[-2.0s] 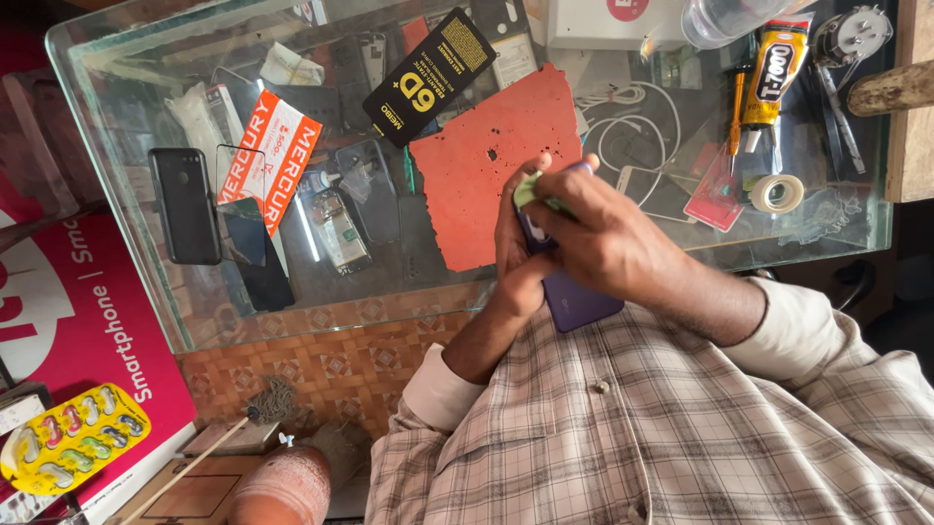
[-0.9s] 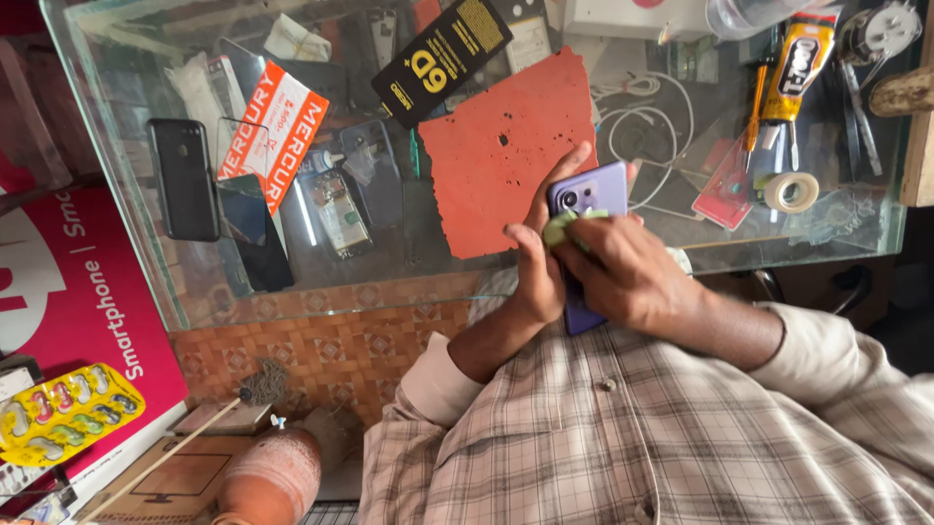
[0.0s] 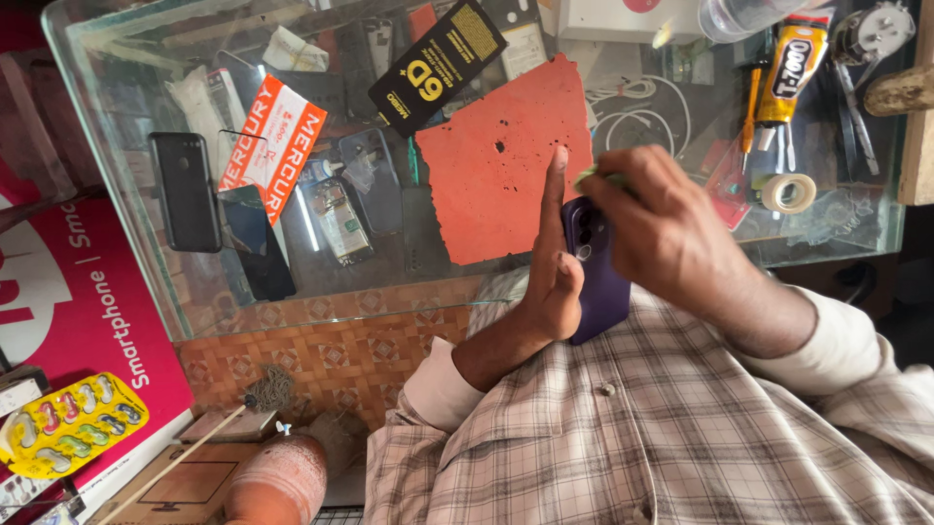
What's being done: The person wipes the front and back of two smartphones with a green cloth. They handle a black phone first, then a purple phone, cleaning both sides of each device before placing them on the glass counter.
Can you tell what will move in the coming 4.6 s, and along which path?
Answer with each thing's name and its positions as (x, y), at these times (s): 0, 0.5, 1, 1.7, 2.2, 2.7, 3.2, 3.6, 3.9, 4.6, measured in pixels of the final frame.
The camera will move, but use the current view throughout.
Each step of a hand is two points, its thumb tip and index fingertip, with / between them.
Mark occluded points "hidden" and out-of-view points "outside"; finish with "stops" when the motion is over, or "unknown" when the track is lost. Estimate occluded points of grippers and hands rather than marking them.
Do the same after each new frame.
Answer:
purple smartphone: (595, 270) (594, 267) (587, 261) (509, 206) (560, 197) (549, 204) (544, 198) (511, 196) (518, 199) (529, 202)
green cloth: (591, 178) (617, 188) (614, 222) (608, 246) (542, 204) (544, 215) (545, 225) (585, 252) (630, 208) (577, 235)
left hand: (561, 262)/(548, 161) (613, 249)/(571, 181) (603, 251)/(558, 197) (431, 174)/(444, 142) (460, 216)/(547, 153) (457, 227)/(545, 141) (438, 190)/(496, 155) (460, 150)/(447, 156) (419, 152)/(447, 133) (436, 148)/(461, 163)
right hand: (613, 213)/(582, 179) (641, 198)/(621, 174) (610, 210)/(624, 200) (607, 257)/(612, 246) (557, 257)/(535, 219) (552, 254)/(532, 207) (575, 283)/(544, 237) (606, 282)/(578, 262) (636, 230)/(626, 221) (590, 249)/(588, 249)

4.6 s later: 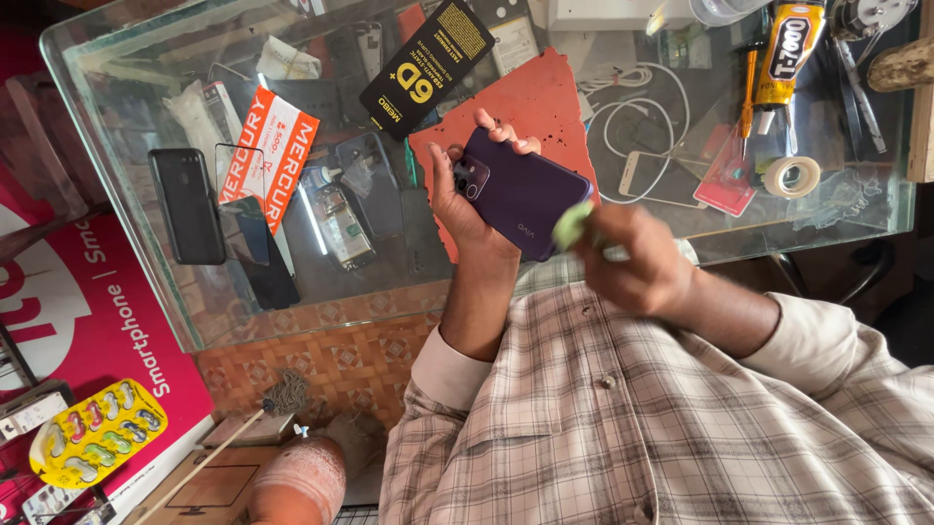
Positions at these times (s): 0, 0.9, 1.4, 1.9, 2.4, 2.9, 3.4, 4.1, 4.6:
purple smartphone: (522, 194) (577, 264) (593, 286) (598, 278) (597, 259) (583, 254) (583, 254) (583, 252) (584, 262)
green cloth: (572, 225) (607, 186) (618, 182) (630, 179) (642, 174) (564, 205) (577, 209) (567, 209) (567, 186)
left hand: (426, 145)/(452, 158) (509, 251)/(574, 178) (490, 227)/(597, 141) (532, 225)/(609, 157) (498, 214)/(601, 150) (520, 180)/(599, 155) (522, 178)/(602, 154) (520, 175)/(599, 144) (506, 183)/(608, 147)
right hand: (587, 238)/(584, 237) (611, 211)/(605, 190) (588, 236)/(549, 208) (614, 227)/(579, 200) (661, 207)/(645, 190) (590, 262)/(559, 226) (591, 251)/(570, 215) (589, 259)/(565, 223) (590, 238)/(563, 195)

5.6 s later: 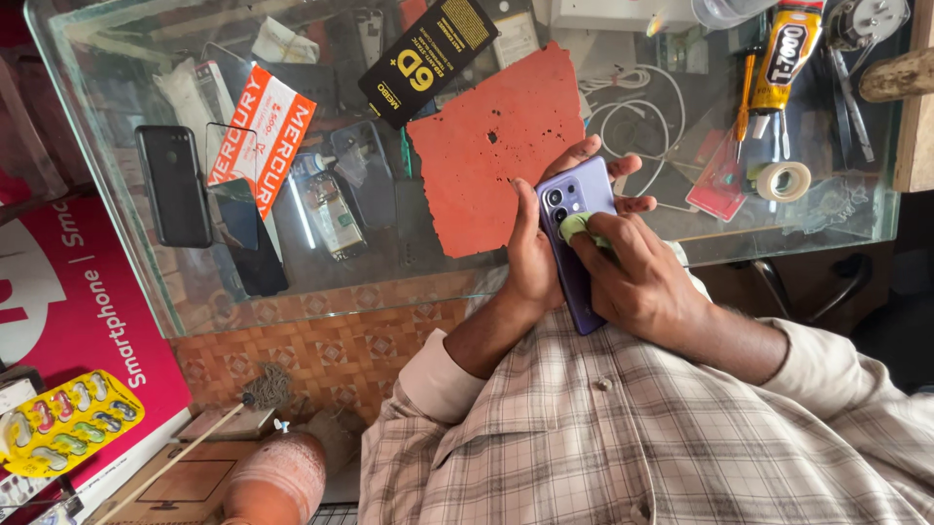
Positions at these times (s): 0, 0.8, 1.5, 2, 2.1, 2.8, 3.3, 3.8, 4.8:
purple smartphone: (579, 245) (582, 254) (578, 254) (588, 247) (585, 257) (595, 264) (600, 271) (588, 265) (564, 246)
green cloth: (575, 226) (584, 221) (583, 246) (560, 232) (560, 208) (618, 174) (596, 183) (622, 241) (569, 283)
left hand: (505, 178)/(591, 147) (522, 179)/(599, 160) (519, 185)/(597, 165) (512, 183)/(607, 159) (508, 192)/(609, 159) (515, 201)/(581, 137) (536, 221)/(570, 142) (557, 241)/(580, 179) (475, 190)/(549, 179)
right hand: (597, 279)/(573, 241) (603, 266)/(577, 224) (602, 271)/(573, 231) (584, 280)/(559, 241) (588, 259)/(564, 219) (630, 217)/(594, 172) (623, 208)/(595, 172) (624, 248)/(623, 230) (597, 314)/(563, 285)

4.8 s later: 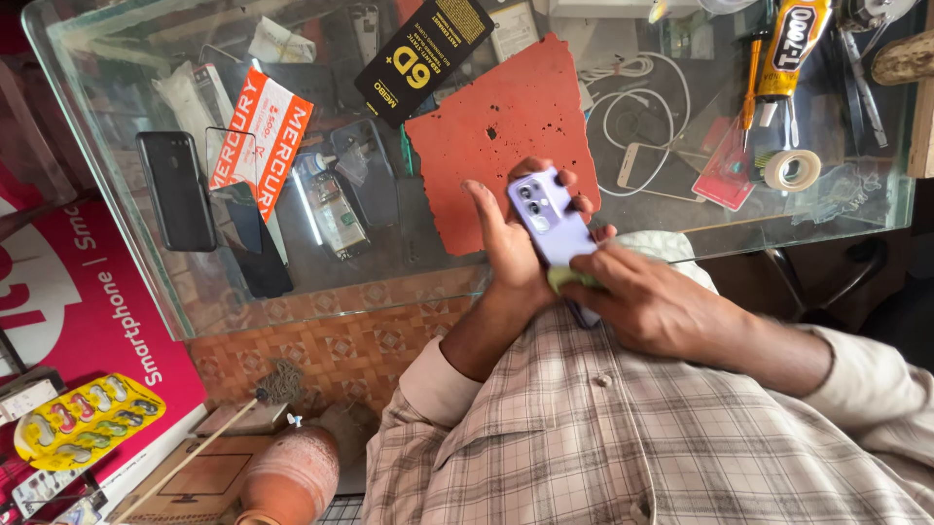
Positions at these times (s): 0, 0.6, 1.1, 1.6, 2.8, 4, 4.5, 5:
purple smartphone: (560, 241) (529, 229) (541, 206) (552, 169) (500, 167) (516, 167) (800, 163) outside
green cloth: (566, 277) (646, 178) (596, 147) (596, 147) (566, 185) (595, 155) (755, 155) (755, 155)
left hand: (467, 186)/(542, 173) (426, 175)/(486, 152) (435, 166)/(486, 120) (440, 175)/(476, 99) (425, 160)/(511, 118) (434, 158)/(523, 117) (734, 108)/(786, 76) unknown
right hand: (596, 308)/(561, 280) (648, 217)/(651, 183) (664, 237)/(681, 173) (581, 232)/(567, 172) (597, 191)/(589, 181) (599, 186)/(603, 138) (725, 249)/(781, 148) (870, 252)/(920, 148)

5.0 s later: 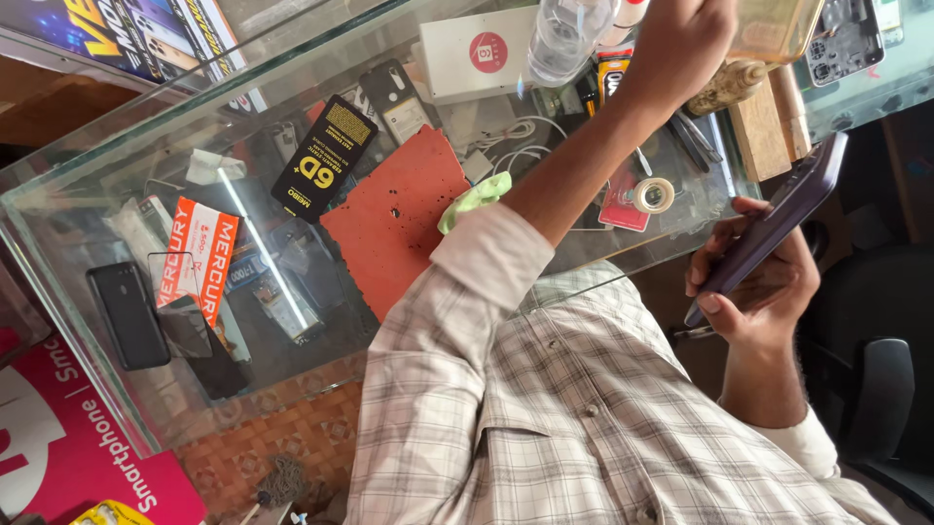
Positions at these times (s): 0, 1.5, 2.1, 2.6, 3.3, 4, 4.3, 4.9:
purple smartphone: (769, 229) (537, 231) (535, 209) (540, 209) (519, 206) (509, 199) (513, 203) (498, 209)
clear yellowish phone case: hidden (513, 190) (532, 206) (539, 208) (519, 206) (509, 199) (513, 203) (498, 209)
right hand: (704, 291)/(741, 203) (561, 283)/(555, 192) (544, 275)/(562, 167) (547, 274)/(574, 170) (588, 238)/(577, 230) (560, 259)/(551, 250) (569, 255)/(557, 223) (602, 247)/(565, 240)

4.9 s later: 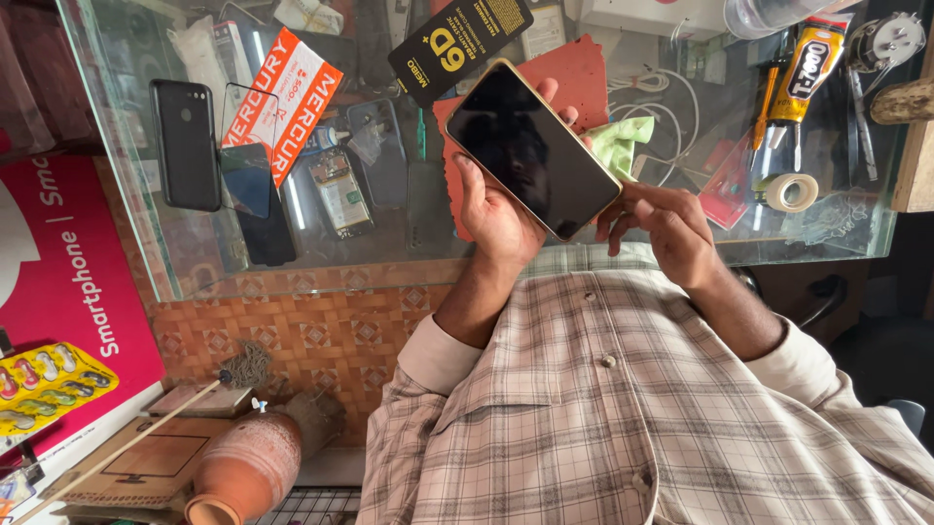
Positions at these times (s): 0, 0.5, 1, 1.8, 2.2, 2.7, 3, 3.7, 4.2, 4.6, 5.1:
purple smartphone: (533, 149) (508, 153) (570, 175) (592, 206) (556, 170) (540, 160) (540, 168) (541, 162) (544, 139) (560, 154) (596, 203)
green cloth: (619, 146) (599, 144) (565, 154) (610, 116) (628, 137) (655, 134) (655, 138) (643, 130) (563, 228) (566, 234) (645, 125)
clear yellowish phone case: (533, 149) (508, 153) (570, 175) (592, 206) (556, 170) (540, 160) (540, 168) (541, 162) (544, 139) (560, 154) (596, 203)
left hand: (450, 155)/(517, 92) (444, 154)/(502, 102) (518, 154)/(573, 127) (545, 165)/(581, 131) (493, 155)/(533, 99) (475, 139)/(559, 115) (478, 139)/(563, 121) (470, 141)/(567, 126) (475, 126)/(575, 107) (503, 133)/(588, 117) (539, 157)/(602, 149)
right hand: (636, 206)/(595, 196) (626, 158)/(629, 134) (579, 195)/(552, 158) (603, 175)/(583, 132) (635, 186)/(614, 159) (639, 166)/(638, 134) (644, 155)/(647, 127) (629, 167)/(635, 133) (585, 235)/(566, 221) (573, 233)/(568, 225) (612, 172)/(596, 162)

